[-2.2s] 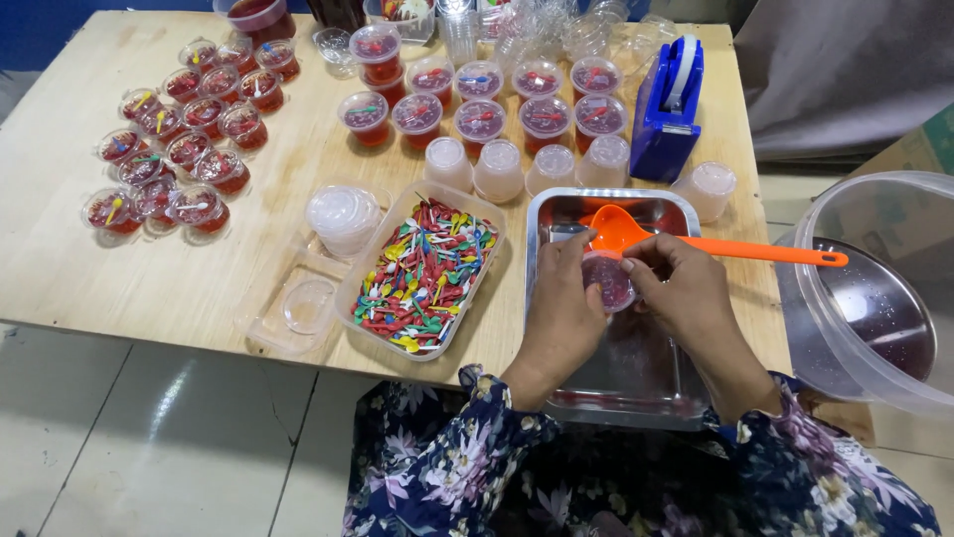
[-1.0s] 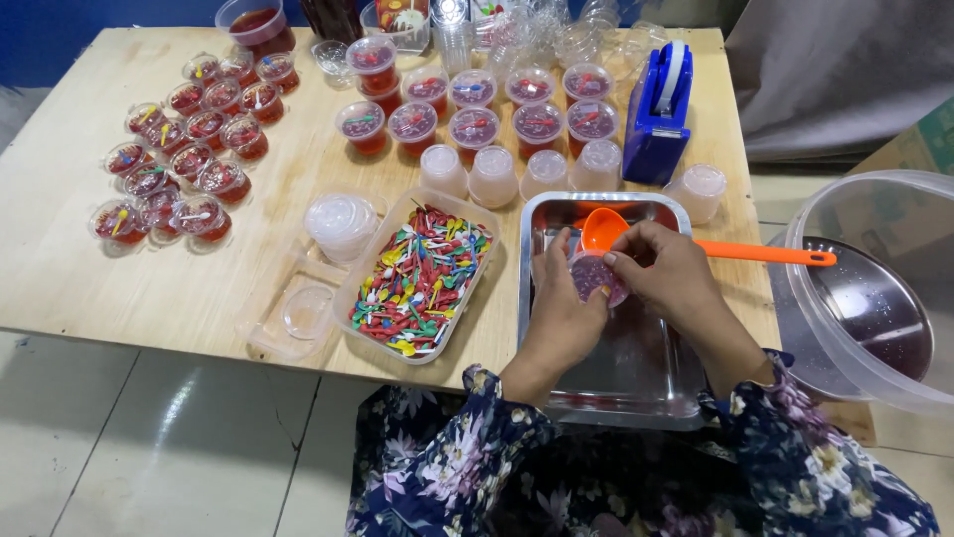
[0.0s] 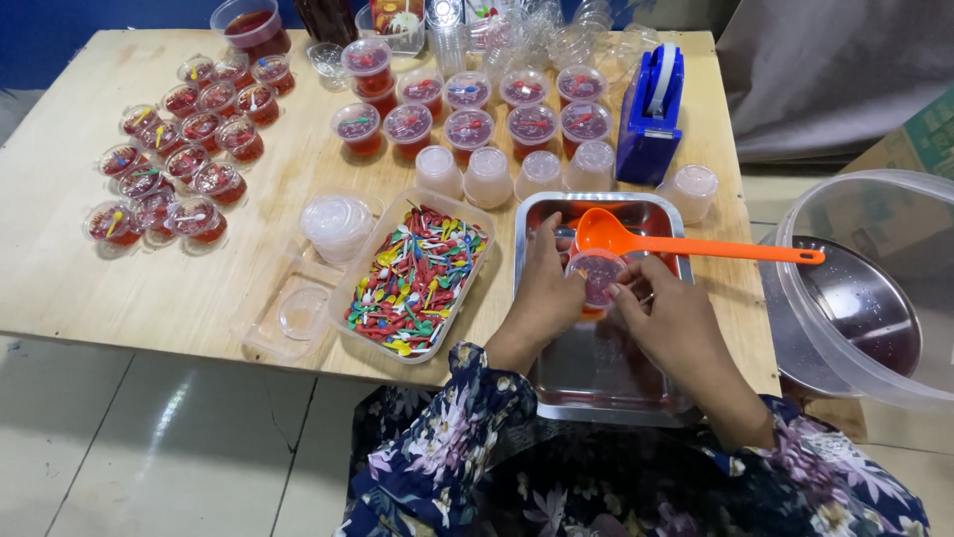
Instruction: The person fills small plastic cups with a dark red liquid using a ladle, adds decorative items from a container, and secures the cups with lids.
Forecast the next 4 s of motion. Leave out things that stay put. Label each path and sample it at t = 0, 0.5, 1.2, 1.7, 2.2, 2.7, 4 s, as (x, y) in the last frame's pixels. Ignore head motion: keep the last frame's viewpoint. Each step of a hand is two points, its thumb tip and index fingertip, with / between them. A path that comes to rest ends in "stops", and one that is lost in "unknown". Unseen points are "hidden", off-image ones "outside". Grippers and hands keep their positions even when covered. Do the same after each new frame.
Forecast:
left hand: (577, 277)/(557, 216) (604, 289)/(563, 223) (590, 291)/(564, 224) (578, 280)/(562, 210) (603, 288)/(561, 215) (595, 287)/(567, 219) (619, 302)/(579, 228)
right hand: (611, 289)/(618, 283) (619, 254)/(622, 247) (625, 266)/(630, 265) (611, 291)/(621, 295) (624, 257)/(629, 249) (619, 262)/(627, 262) (615, 270)/(629, 268)

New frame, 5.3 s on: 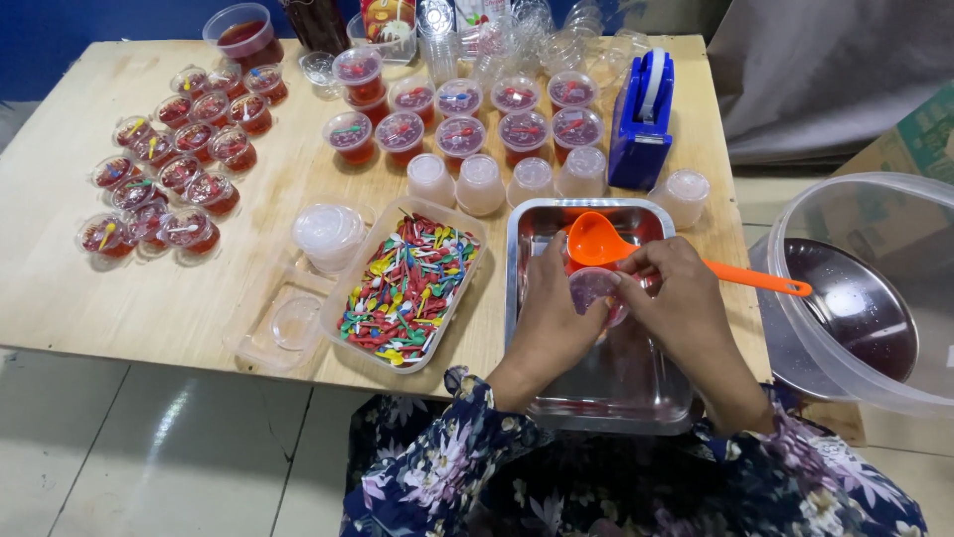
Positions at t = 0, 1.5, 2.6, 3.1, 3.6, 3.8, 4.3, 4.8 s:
left hand: (602, 302)/(564, 233) (600, 297)/(559, 226) (586, 287)/(558, 225) (609, 306)/(570, 235) (587, 293)/(563, 227) (586, 290)/(564, 227) (599, 294)/(560, 229) (605, 302)/(566, 232)
right hand: (614, 280)/(623, 272) (615, 269)/(623, 267) (621, 302)/(632, 301) (616, 273)/(625, 269) (625, 292)/(637, 293) (626, 300)/(638, 301) (622, 277)/(632, 273) (621, 280)/(631, 279)

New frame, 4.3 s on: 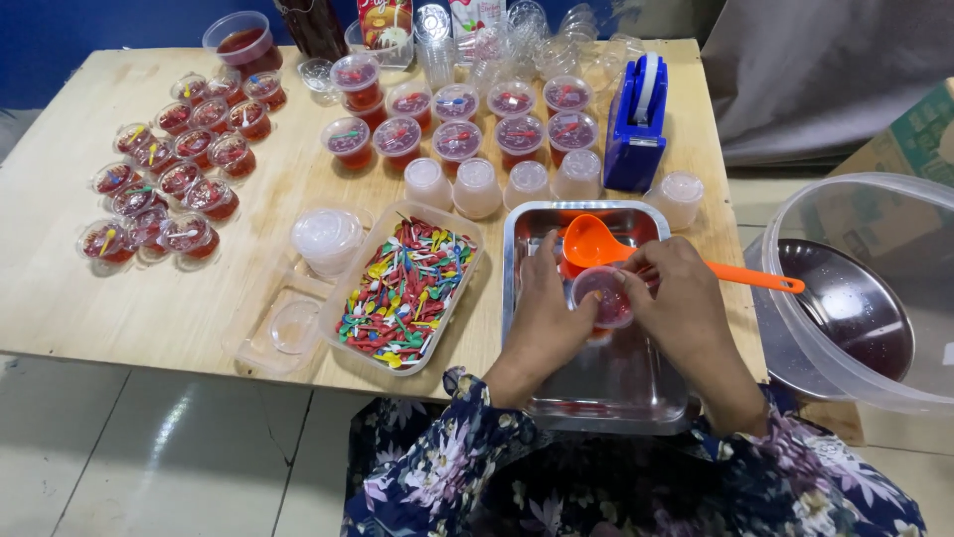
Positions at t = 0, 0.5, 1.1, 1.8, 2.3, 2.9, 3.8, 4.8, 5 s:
small lidded plastic cup of red liquid: (602, 298) (600, 299) (601, 300) (601, 300) (603, 305) (599, 308) (590, 299) (581, 297) (581, 297)
left hand: (593, 295)/(555, 231) (599, 303)/(561, 234) (588, 292)/(553, 233) (595, 299)/(564, 235) (581, 299)/(563, 239) (583, 345)/(568, 286) (576, 329)/(575, 280) (420, 247)/(425, 228) (417, 256)/(421, 242)
right hand: (618, 278)/(627, 274) (616, 281)/(626, 280) (618, 290)/(628, 287) (620, 286)/(629, 286) (622, 299)/(631, 281) (627, 300)/(621, 278) (613, 291)/(603, 271) (442, 254)/(442, 249) (440, 249)/(438, 251)

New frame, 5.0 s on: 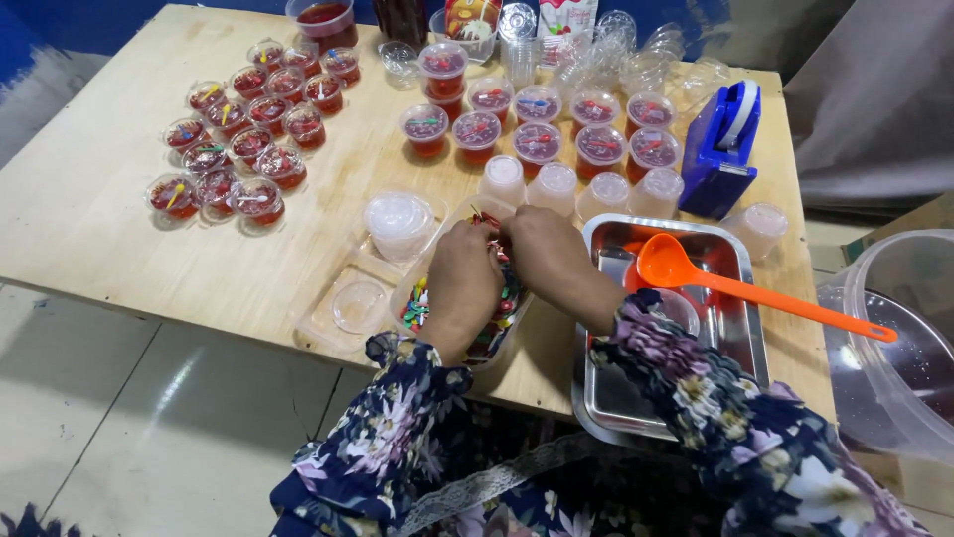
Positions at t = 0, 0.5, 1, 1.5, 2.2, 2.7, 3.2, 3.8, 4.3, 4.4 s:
tiny red plastic spoon: hidden hidden hidden (663, 301) (665, 304) (669, 310) (675, 241) hidden hidden hidden
left hand: (490, 251)/(495, 237) (484, 255)/(487, 247) (509, 243)/(514, 240) (645, 306)/(652, 297) (637, 314)/(654, 300) (636, 313)/(650, 293) (685, 245)/(687, 232) (713, 158)/(699, 169) (725, 160)/(694, 168) (726, 161)/(696, 171)
right hand: (513, 247)/(510, 248) (505, 239)/(507, 246) (537, 239)/(537, 231) (682, 309)/(675, 298) (691, 310)/(684, 296) (736, 331)/(735, 315) (786, 233)/(785, 220) (737, 163)/(734, 165) (725, 169)/(723, 168) (726, 166)/(727, 166)

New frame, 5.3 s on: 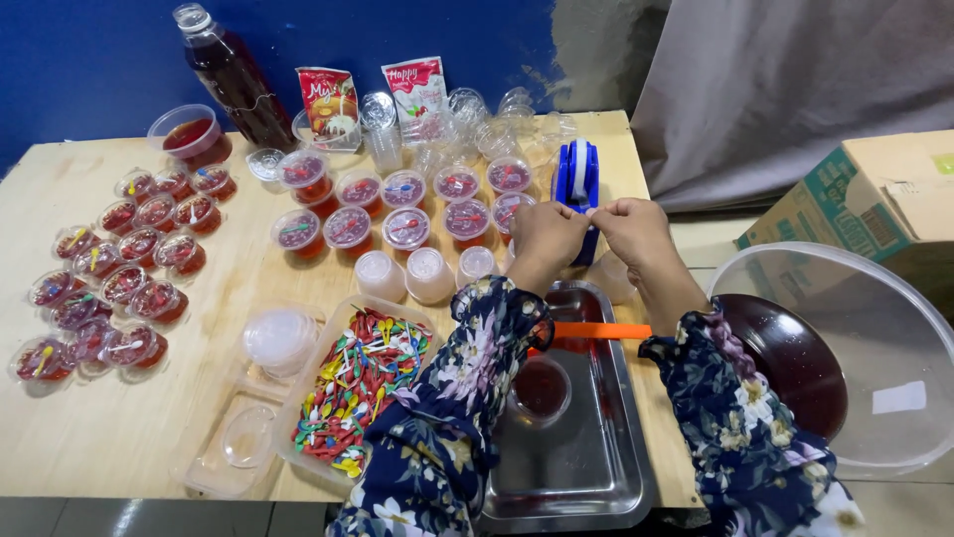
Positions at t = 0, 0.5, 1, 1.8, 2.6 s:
piece of clear tape: (589, 215) (584, 227) (581, 232) (574, 230) (572, 235)
left hand: (581, 220)/(581, 225) (577, 232)/(578, 239) (572, 242)/(575, 248) (566, 236)/(563, 247) (566, 239)/(561, 248)
right hand: (589, 219)/(592, 221) (588, 230)/(591, 228) (590, 238)/(588, 232) (584, 237)/(579, 235) (585, 239)/(580, 232)

